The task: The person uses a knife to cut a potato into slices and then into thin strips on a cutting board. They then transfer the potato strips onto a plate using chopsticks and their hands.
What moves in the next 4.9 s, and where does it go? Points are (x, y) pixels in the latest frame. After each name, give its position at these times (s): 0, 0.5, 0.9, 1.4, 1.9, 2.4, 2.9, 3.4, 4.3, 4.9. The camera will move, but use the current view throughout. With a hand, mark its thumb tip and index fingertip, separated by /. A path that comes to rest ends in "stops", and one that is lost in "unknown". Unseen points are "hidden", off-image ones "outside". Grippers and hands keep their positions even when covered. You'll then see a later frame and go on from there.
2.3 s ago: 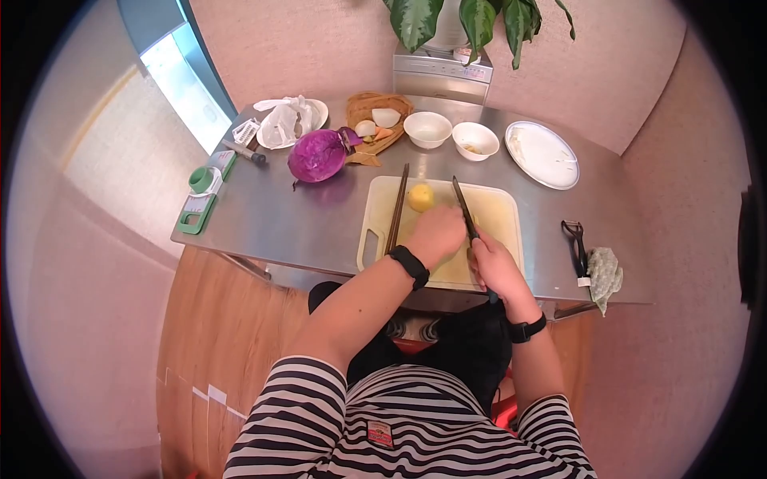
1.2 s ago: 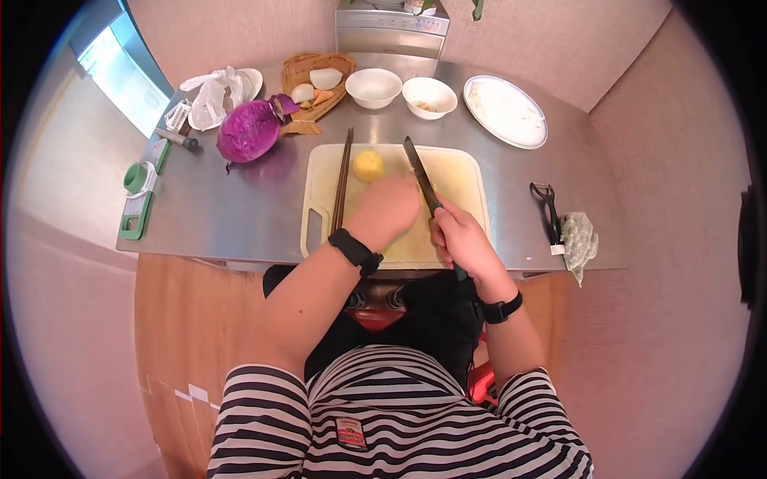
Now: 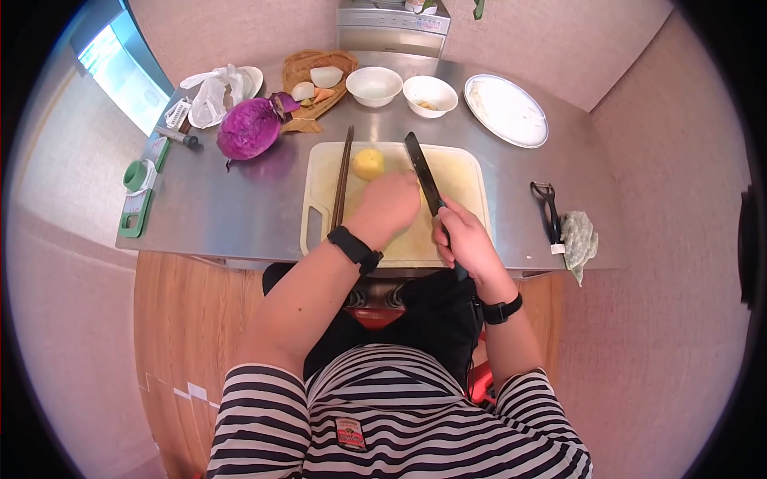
right hand: (444, 212)/(429, 195) (441, 213)/(427, 194) (434, 206)/(424, 190) (439, 210)/(425, 193) (443, 209)/(429, 193) (439, 212)/(426, 193) (432, 209)/(424, 193) (430, 194)/(416, 183) (442, 211)/(426, 195) (435, 208)/(424, 193)

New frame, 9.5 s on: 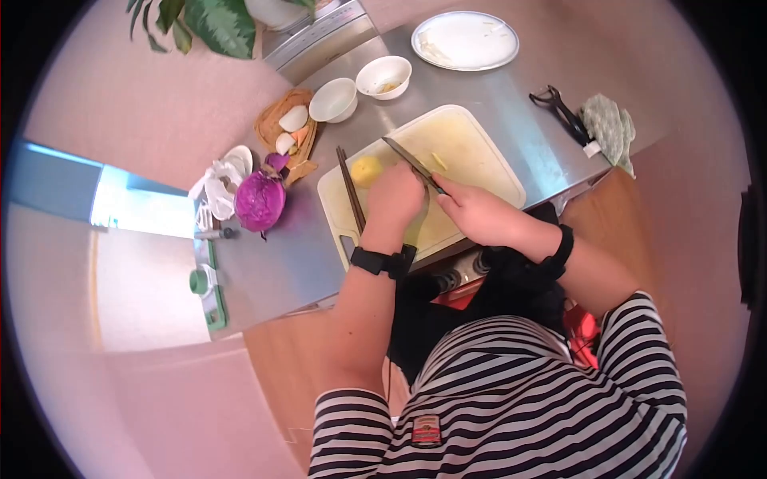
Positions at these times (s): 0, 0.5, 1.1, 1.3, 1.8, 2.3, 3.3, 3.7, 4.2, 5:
kitchen knife with dark blade: (429, 178) (429, 170) (434, 167) (434, 167) (432, 168) (434, 169) (433, 166) (438, 147) (438, 145) (439, 180)
potato slices cut into strips: (425, 178) (426, 179) (427, 177) (429, 177) (427, 177) (428, 178) (420, 174) (422, 169) (420, 164) (450, 157)
left hand: (416, 177)/(407, 176) (415, 171)/(410, 171) (417, 166)/(407, 173) (417, 166)/(407, 175) (419, 167)/(408, 174) (417, 167)/(407, 173) (419, 172)/(410, 175) (426, 185)/(409, 177) (426, 176)/(412, 163) (425, 163)/(415, 153)
right hand: (441, 194)/(436, 172) (442, 186)/(428, 171) (444, 178)/(431, 171) (447, 178)/(432, 173) (443, 178)/(431, 169) (447, 179)/(433, 173) (450, 177)/(442, 172) (457, 161)/(447, 147) (457, 163)/(439, 148) (459, 205)/(461, 188)

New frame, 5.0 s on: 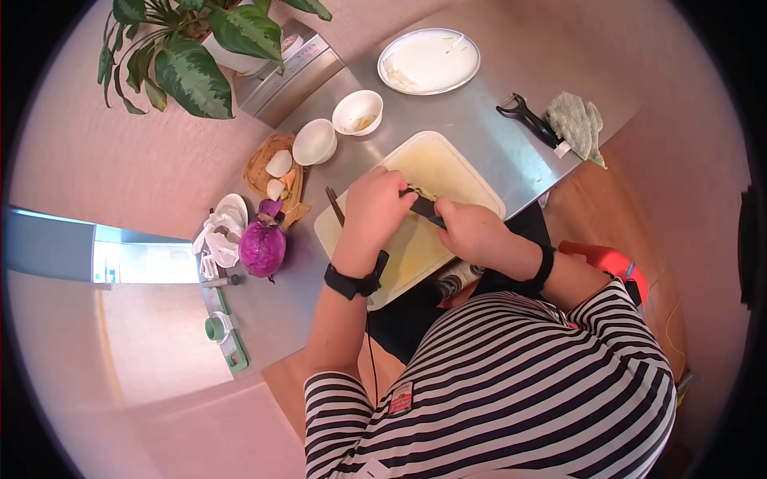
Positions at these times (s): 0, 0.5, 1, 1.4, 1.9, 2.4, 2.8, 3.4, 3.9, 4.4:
kitchen knife with dark blade: (424, 208) (426, 206) (425, 206) (420, 203) (427, 206) (426, 200) (427, 197) (415, 200) (411, 201) (408, 196)
left hand: (409, 196)/(399, 189) (414, 182)/(409, 180) (410, 183)/(406, 179) (379, 170)/(377, 165) (411, 192)/(406, 187) (396, 173)/(393, 175) (403, 203)/(395, 213) (408, 202)/(400, 209) stops
right hand: (445, 229)/(445, 212) (442, 231)/(445, 214) (442, 233)/(445, 216) (443, 231)/(447, 216) (443, 232)/(447, 216) (448, 224)/(444, 205) (443, 214)/(432, 191) (432, 218)/(421, 201) (432, 223)/(424, 206) (422, 213)/(418, 202)

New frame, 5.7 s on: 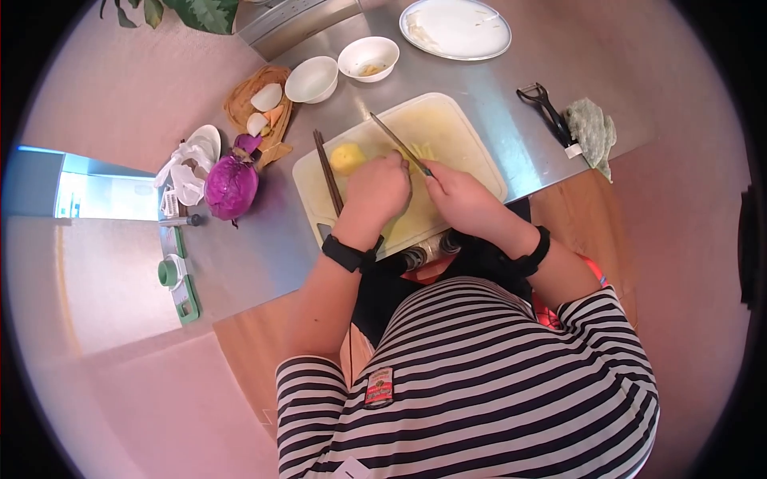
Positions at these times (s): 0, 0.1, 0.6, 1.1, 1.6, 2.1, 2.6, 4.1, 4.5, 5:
potato slices cut into strips: (418, 154) (417, 156) (399, 159) (396, 160) (398, 162) (396, 157) (395, 162) (443, 154) stops

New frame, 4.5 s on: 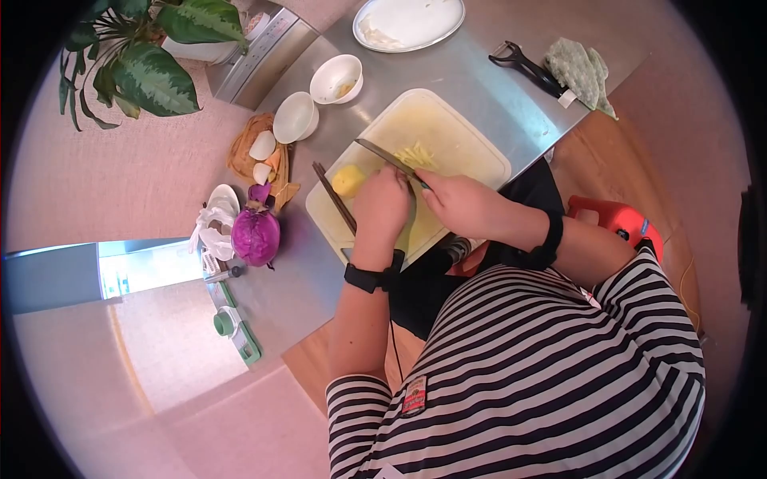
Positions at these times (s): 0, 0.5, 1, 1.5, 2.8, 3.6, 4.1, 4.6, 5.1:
kitchen knife with dark blade: (405, 169) (406, 170) (403, 171) (399, 163) (398, 153) (409, 164) (400, 156) (408, 163) (406, 163)
right hand: (427, 193)/(420, 175) (428, 193)/(418, 173) (428, 198)/(420, 176) (417, 183)/(413, 168) (411, 165)/(403, 154) (428, 176)/(418, 169) (413, 166)/(406, 160) (428, 174)/(419, 170) (428, 173)/(418, 168)

